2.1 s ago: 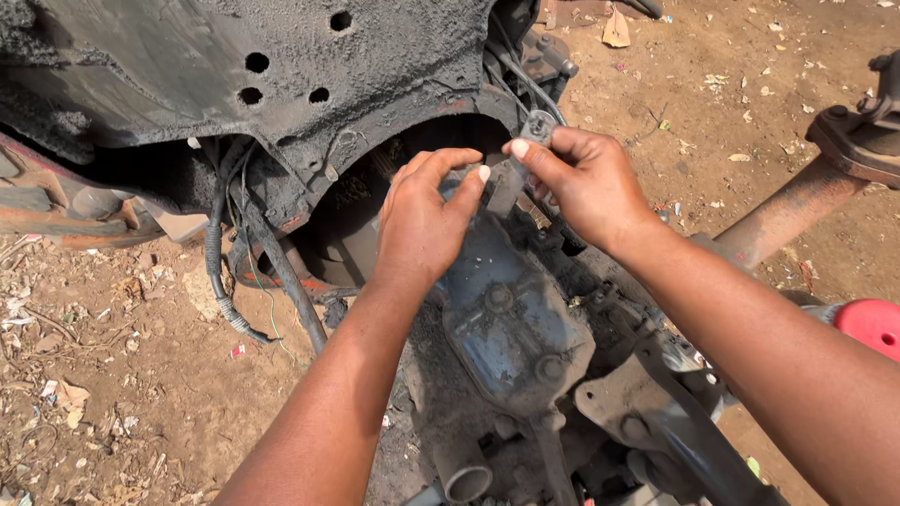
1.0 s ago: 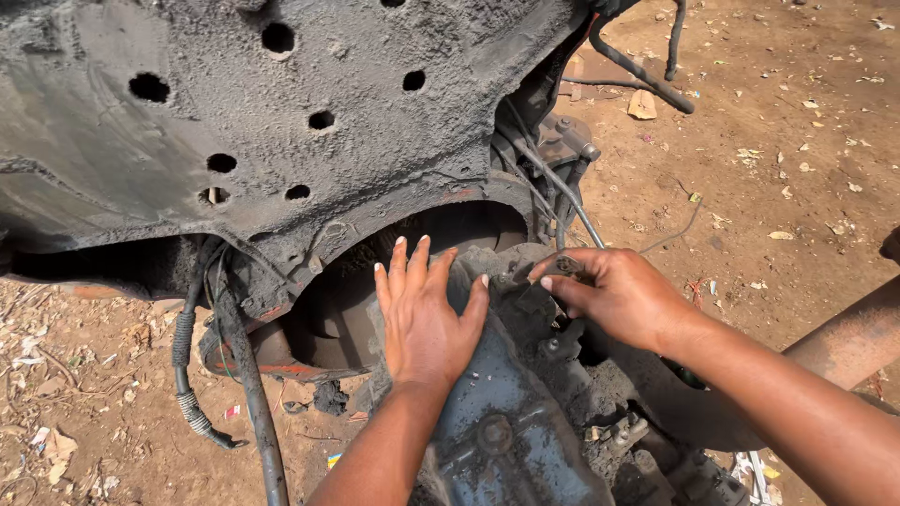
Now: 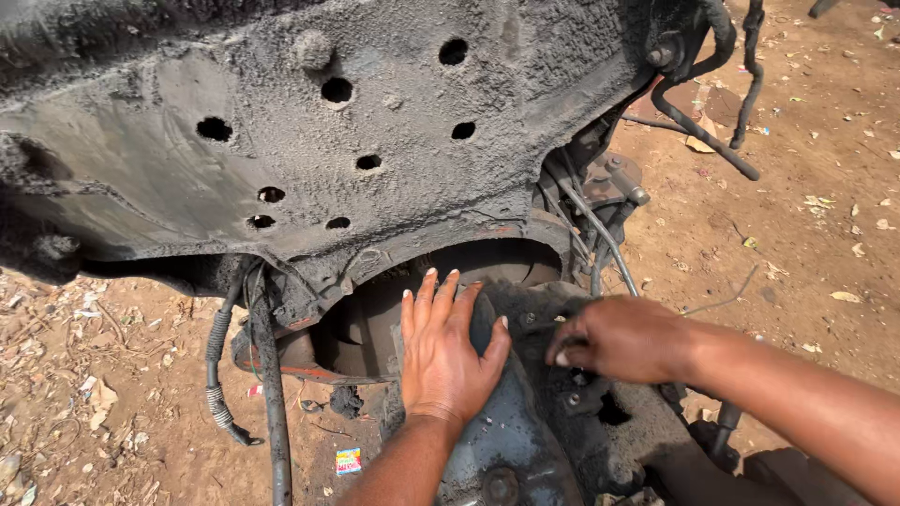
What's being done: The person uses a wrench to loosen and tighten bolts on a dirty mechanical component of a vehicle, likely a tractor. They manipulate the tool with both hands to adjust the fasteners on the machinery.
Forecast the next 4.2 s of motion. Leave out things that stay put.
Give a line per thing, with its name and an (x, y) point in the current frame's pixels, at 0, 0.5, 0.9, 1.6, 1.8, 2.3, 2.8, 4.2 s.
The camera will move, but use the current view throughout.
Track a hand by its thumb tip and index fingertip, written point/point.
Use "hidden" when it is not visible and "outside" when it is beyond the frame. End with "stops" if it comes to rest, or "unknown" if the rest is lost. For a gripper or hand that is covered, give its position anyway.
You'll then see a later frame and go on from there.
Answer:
flat metal wrench-like scraping tool: (567, 347) (542, 327) (555, 343) (534, 333) (542, 356) (592, 416) (599, 387) hidden
right hand: (545, 369)/(533, 363) (540, 342)/(565, 337) (557, 351)/(562, 343) (534, 346)/(555, 340) (538, 375)/(556, 364) (581, 421)/(588, 399) (602, 389)/(614, 379) (558, 411)/(545, 390)

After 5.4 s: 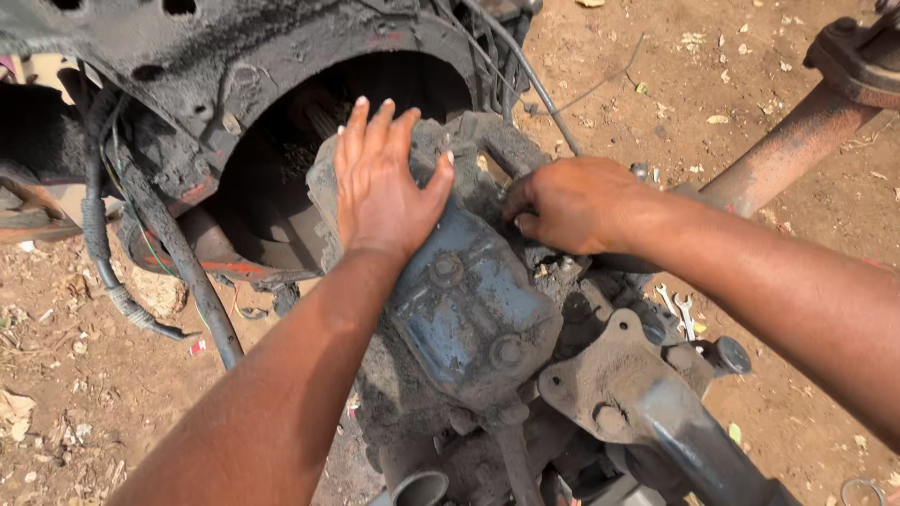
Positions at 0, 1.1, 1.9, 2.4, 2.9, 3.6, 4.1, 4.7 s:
flat metal wrench-like scraping tool: hidden (510, 180) (515, 173) (518, 181) (528, 173) (549, 212) (568, 190) (554, 168)
right hand: (516, 227)/(500, 213) (510, 194)/(525, 189) (509, 180)/(520, 166) (515, 185)/(533, 180) (522, 181)/(548, 189) (540, 221)/(544, 214) (563, 197)/(570, 198) (555, 165)/(554, 171)

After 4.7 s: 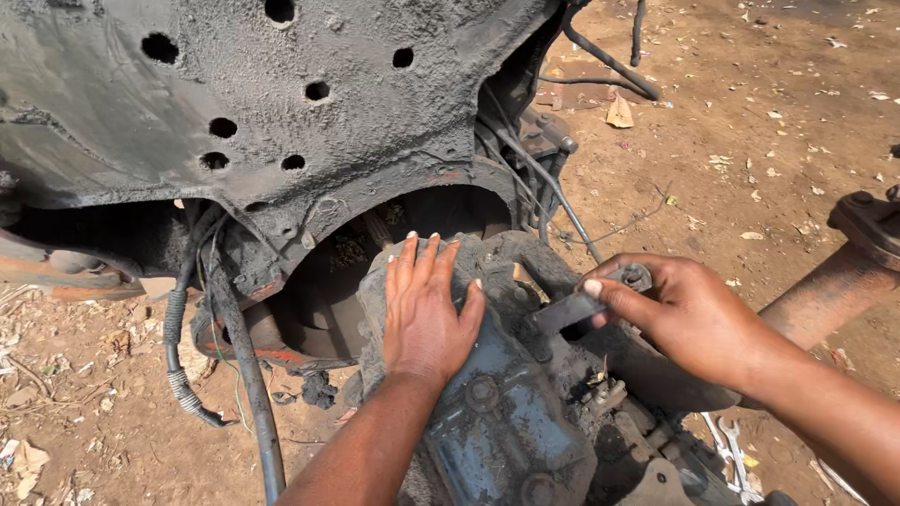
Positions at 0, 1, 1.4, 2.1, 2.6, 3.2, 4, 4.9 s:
flat metal wrench-like scraping tool: (579, 304) (532, 345) (551, 308) (439, 332) (399, 344) (343, 351) (365, 415) (368, 401)
left hand: (472, 284)/(447, 240) (472, 286)/(445, 240) (466, 282)/(443, 240) (407, 335)/(378, 308) (340, 412)/(322, 365) (288, 399)/(221, 350) (347, 380)/(342, 383) (343, 340)/(341, 338)
right hand: (581, 304)/(579, 304) (542, 299)/(540, 309) (553, 287)/(553, 289) (449, 361)/(436, 337) (377, 372)/(416, 354) (348, 395)/(359, 376) (367, 420)/(368, 405) (369, 420)/(369, 395)

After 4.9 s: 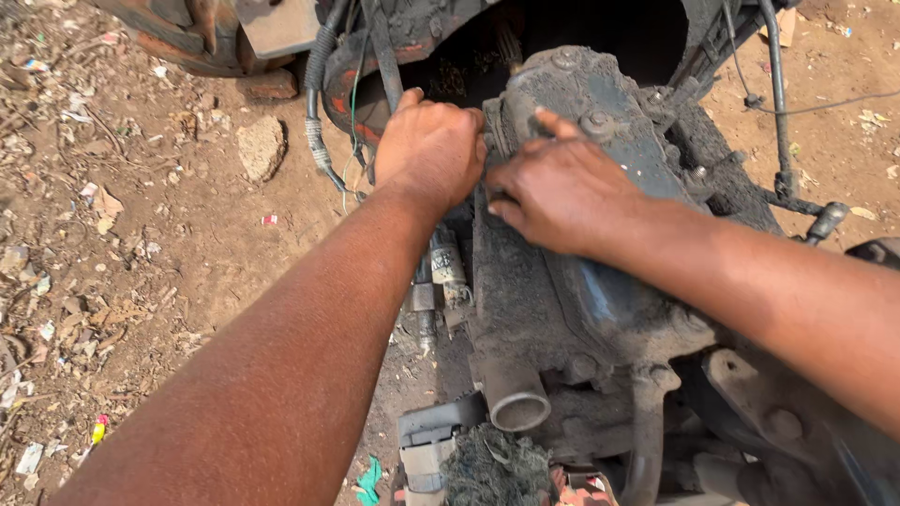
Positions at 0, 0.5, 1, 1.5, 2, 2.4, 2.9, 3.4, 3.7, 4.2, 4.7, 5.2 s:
flat metal wrench-like scraping tool: (498, 195) (510, 202) (493, 226) (497, 180) (500, 205) (488, 187) (477, 196) (500, 201) (509, 191) (524, 173) (518, 276) (515, 292)
left hand: (476, 139)/(469, 142) (479, 138)/(469, 143) (483, 138)/(471, 144) (479, 142)/(466, 147) (458, 132)/(455, 120) (458, 136)/(453, 124) (457, 134)/(453, 118) stops
right hand: (497, 210)/(496, 193) (505, 222)/(504, 213) (502, 228)/(504, 222) (488, 217)/(488, 209) (504, 220)/(496, 212) (486, 205)/(487, 191) (479, 206)/(486, 198) (510, 207)/(506, 201) (518, 206)/(519, 209) (520, 201)/(523, 204) (520, 277)/(521, 270) (510, 294)/(504, 287)

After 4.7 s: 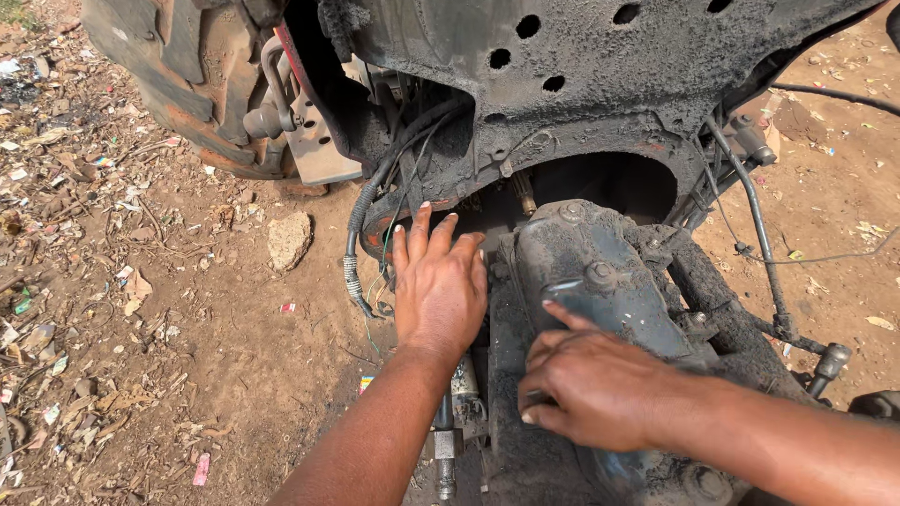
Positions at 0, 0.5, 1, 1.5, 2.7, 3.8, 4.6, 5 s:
flat metal wrench-like scraping tool: (534, 403) (532, 423) hidden hidden hidden hidden hidden (503, 448)
right hand: (537, 406)/(536, 396) (527, 426)/(520, 415) (521, 421)/(521, 418) (506, 413)/(505, 400) (563, 472)/(561, 462) (574, 454)/(568, 447) (533, 462)/(546, 451) (505, 463)/(527, 460)

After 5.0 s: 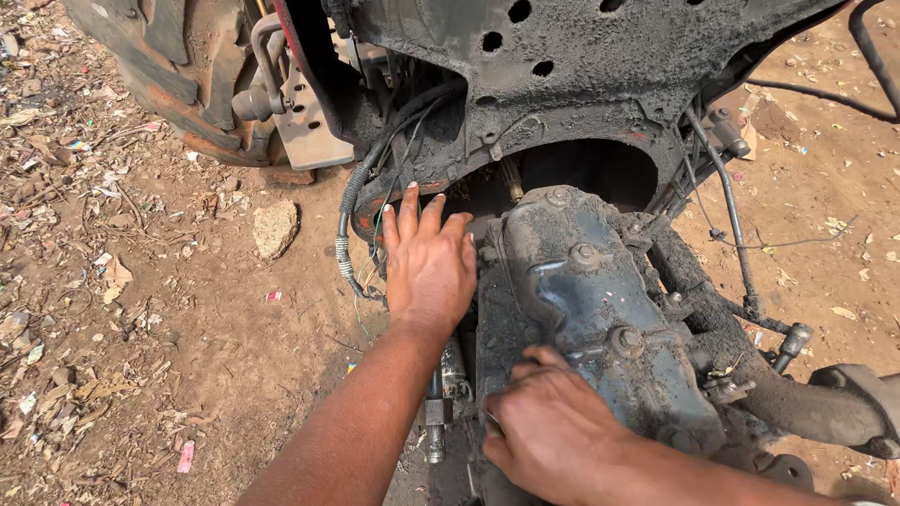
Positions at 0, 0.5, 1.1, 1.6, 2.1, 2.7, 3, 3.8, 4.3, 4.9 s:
flat metal wrench-like scraping tool: (491, 419) (467, 410) hidden hidden hidden (511, 287) (480, 331) (467, 356) (479, 402) (490, 372)
right hand: (493, 432)/(514, 430) (465, 422)/(477, 417) (515, 372)/(508, 362) (526, 374)/(517, 362) (521, 380)/(521, 373) (512, 310)/(514, 286) (489, 329)/(498, 321) (483, 354)/(487, 342) (492, 386)/(497, 383) (468, 378)/(483, 360)

